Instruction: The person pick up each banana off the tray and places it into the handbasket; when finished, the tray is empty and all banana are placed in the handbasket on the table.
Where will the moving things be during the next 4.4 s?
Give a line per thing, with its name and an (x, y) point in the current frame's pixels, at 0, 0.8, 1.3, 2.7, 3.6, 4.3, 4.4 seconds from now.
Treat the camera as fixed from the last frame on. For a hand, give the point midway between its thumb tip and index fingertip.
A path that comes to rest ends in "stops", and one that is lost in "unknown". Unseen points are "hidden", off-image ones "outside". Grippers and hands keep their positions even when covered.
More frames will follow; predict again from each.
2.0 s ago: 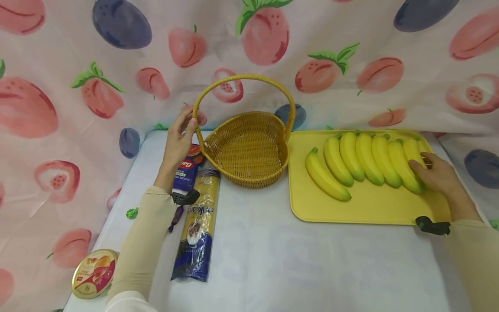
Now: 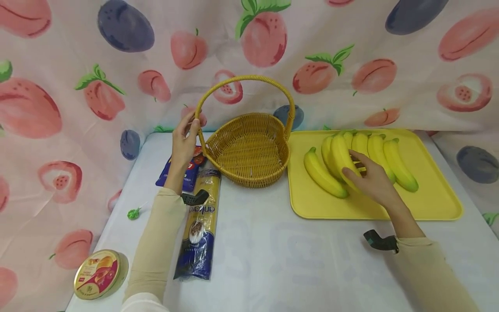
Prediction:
yellow banana: (341, 159) (294, 163) (265, 153) (228, 160) stops
right hand: (346, 160) (299, 166) (269, 152) (230, 157) (263, 144) (317, 144) (326, 143)

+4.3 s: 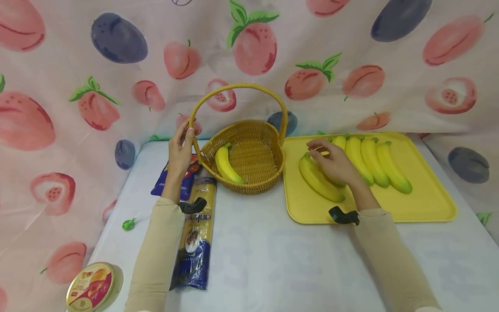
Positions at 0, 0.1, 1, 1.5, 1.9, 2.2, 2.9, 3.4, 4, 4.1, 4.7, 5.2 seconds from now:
yellow banana: (390, 166) (390, 166) (390, 166) (388, 160) (387, 161) (388, 160) (374, 157) (350, 157) (325, 157) (320, 158) (293, 165) (279, 164)
right hand: (310, 148) (319, 147) (384, 149) (390, 155) (392, 160) (393, 158) (378, 151) (355, 149) (330, 151) (325, 153) (296, 162) (281, 160)

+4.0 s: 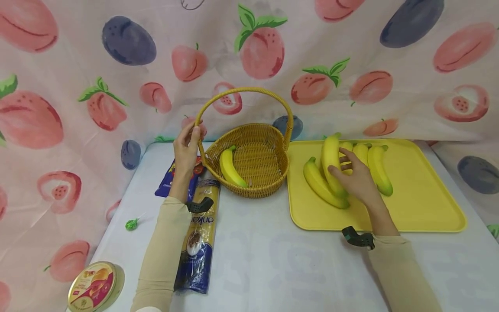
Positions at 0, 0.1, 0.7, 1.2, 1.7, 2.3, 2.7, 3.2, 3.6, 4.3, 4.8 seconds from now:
yellow banana: (331, 163) (326, 163) (298, 169) (284, 168) (269, 161) (253, 154) (248, 157) (243, 165) stops
right hand: (335, 157) (330, 158) (301, 167) (286, 164) (270, 154) (253, 147) (248, 150) (242, 161) (242, 164) (256, 153) (283, 157)

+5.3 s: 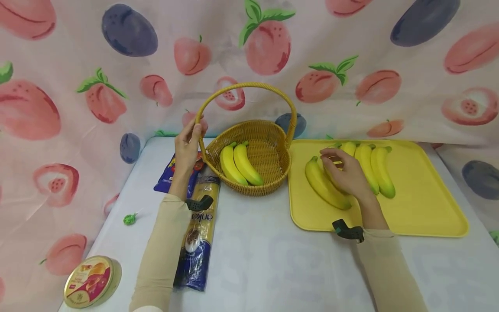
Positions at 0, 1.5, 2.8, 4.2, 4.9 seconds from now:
yellow banana: (380, 171) (380, 168) (366, 161) (300, 168) (277, 161)
right hand: (322, 156) (388, 163) (373, 154) (307, 172) (281, 161)

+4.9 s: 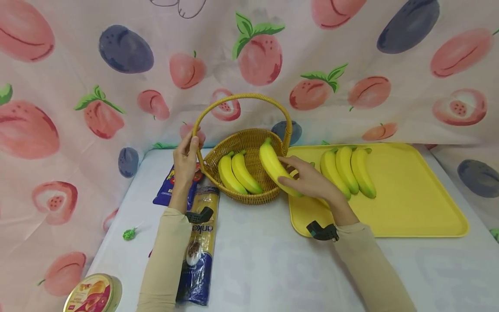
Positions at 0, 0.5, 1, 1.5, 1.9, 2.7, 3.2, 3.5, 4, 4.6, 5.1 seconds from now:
yellow banana: (274, 168) (262, 161) (255, 161) (255, 169) stops
right hand: (278, 168) (264, 157) (258, 157) (256, 163) (257, 166) (278, 164) (310, 159) (329, 156) (360, 156) (363, 163) (364, 162)

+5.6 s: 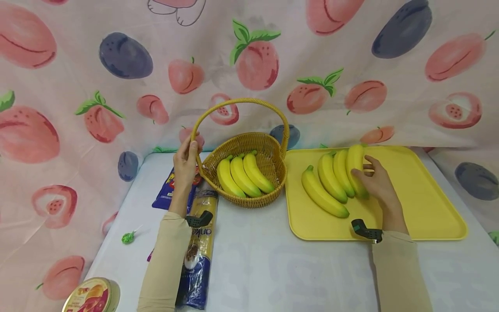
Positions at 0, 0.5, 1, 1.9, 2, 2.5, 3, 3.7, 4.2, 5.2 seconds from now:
yellow banana: (356, 167) (342, 166) (325, 170) (287, 177) (282, 176) (263, 171) (244, 166) (222, 173) stops
right hand: (360, 161) (347, 160) (329, 166) (293, 179) (288, 178) (266, 167) (246, 162) (222, 172) (220, 170) (277, 163)

